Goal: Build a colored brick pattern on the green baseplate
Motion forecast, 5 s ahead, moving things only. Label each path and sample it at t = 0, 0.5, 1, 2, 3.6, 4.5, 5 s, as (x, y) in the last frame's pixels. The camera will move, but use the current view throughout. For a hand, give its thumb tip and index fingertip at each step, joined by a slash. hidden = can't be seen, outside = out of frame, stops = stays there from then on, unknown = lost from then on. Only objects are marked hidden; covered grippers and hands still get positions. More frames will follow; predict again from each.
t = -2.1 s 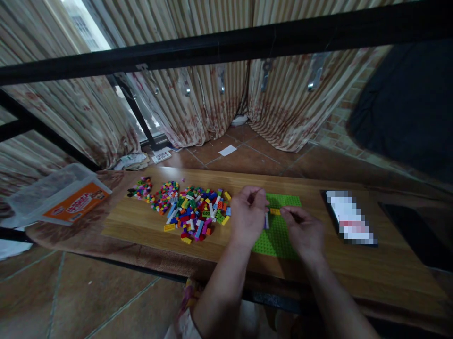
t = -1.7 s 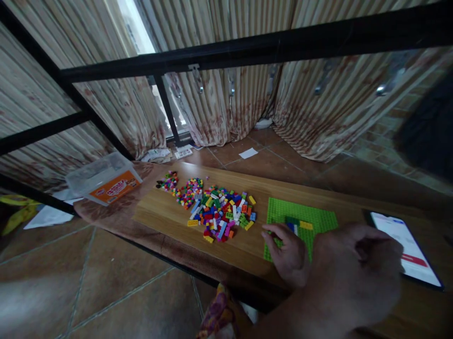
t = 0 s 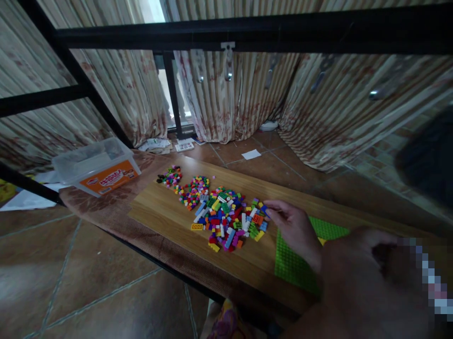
dark blue brick: hidden hidden (342, 246) (319, 244) stops
right hand: (266, 210)/(262, 204) (361, 244)/(354, 237) (348, 252)/(343, 244) (322, 247)/(318, 238) (377, 241)/(369, 240) (245, 223)/(243, 214) (238, 220)/(238, 208)

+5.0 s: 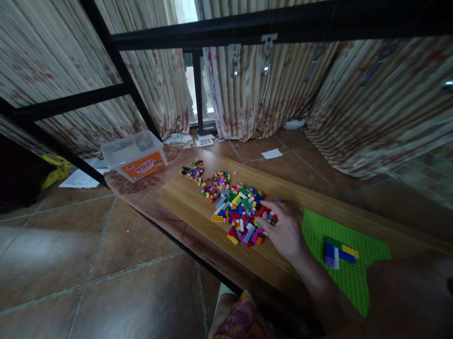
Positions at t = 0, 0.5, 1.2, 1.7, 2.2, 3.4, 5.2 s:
red brick: (269, 218) (309, 231) (404, 263) (369, 272) (357, 261) (363, 258) (357, 265)

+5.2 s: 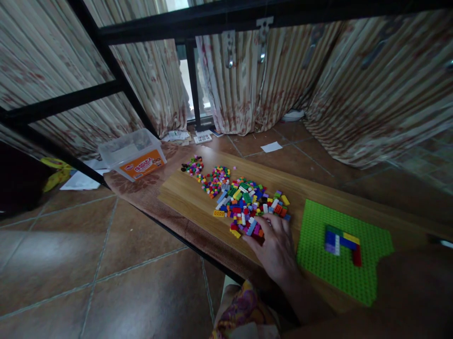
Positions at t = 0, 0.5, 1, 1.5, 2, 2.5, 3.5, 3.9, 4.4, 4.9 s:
long light blue brick: (251, 227) (300, 236) (378, 250) (396, 253) (374, 252) (301, 238) (285, 228) stops
tiny white brick: hidden hidden (380, 236) (364, 240) (306, 221) (298, 220) stops
dark green brick: hidden hidden hidden hidden hidden hidden hidden (350, 240) (361, 247) (346, 245)
right hand: (246, 235)/(253, 219) (345, 235)/(347, 215) (381, 264)/(383, 234) (410, 268)/(398, 241) (394, 263)/(378, 250) (314, 248)/(303, 234) (307, 236)/(296, 228) (362, 238)/(352, 230) (367, 252)/(357, 245) (353, 248)/(342, 243)

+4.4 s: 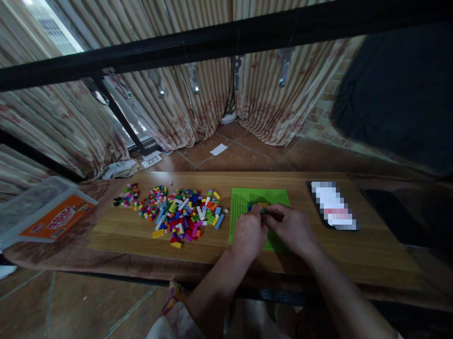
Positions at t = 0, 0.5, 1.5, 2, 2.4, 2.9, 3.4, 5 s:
left hand: (261, 222)/(262, 211) (245, 217)/(243, 211) (249, 220)/(247, 214) (234, 203)/(235, 199) (244, 201)/(242, 195) (257, 212)/(245, 200) (256, 213)/(245, 200) (259, 235)/(266, 224)
right hand: (267, 215)/(263, 213) (264, 216)/(259, 215) (263, 215)/(260, 222) (300, 193)/(299, 192) (270, 205)/(273, 201) (266, 213)/(269, 211) (264, 214)/(267, 213) (207, 223)/(209, 219)

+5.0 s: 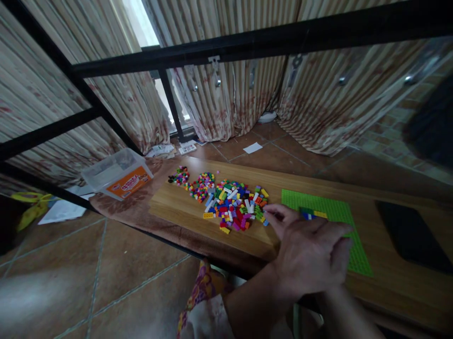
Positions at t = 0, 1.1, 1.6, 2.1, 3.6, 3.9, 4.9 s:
yellow brick: (208, 216) (208, 216) hidden hidden (318, 226) (320, 226) (321, 227)
right hand: (261, 215)/(261, 212) (248, 221)/(244, 217) (223, 219)/(220, 219) (279, 202)/(278, 206) (324, 228)/(320, 223) (327, 229)/(321, 226) (333, 224)/(330, 221)

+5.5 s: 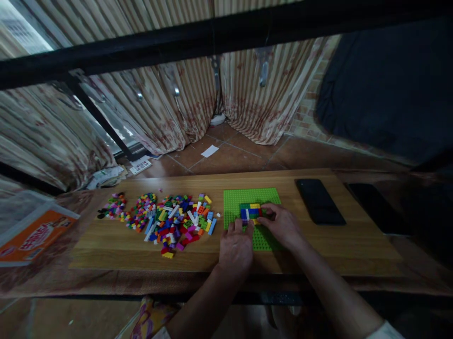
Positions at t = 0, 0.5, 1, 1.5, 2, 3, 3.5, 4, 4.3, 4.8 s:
long light blue brick: (212, 226) (212, 226) (212, 226) (212, 226) (213, 225) (216, 223) (246, 199) (248, 205) (242, 207) (243, 207)
left hand: (246, 236)/(251, 223) (242, 234)/(247, 220) (252, 236)/(253, 229) (251, 234)/(251, 225) (263, 248)/(270, 237) (266, 253)/(276, 245) (242, 231)/(249, 223) (216, 216)/(221, 218) (210, 215)/(218, 212) (237, 205)/(241, 200)
right hand: (259, 218)/(260, 210) (250, 209)/(247, 198) (246, 224)/(238, 215) (246, 219)/(238, 213) unknown

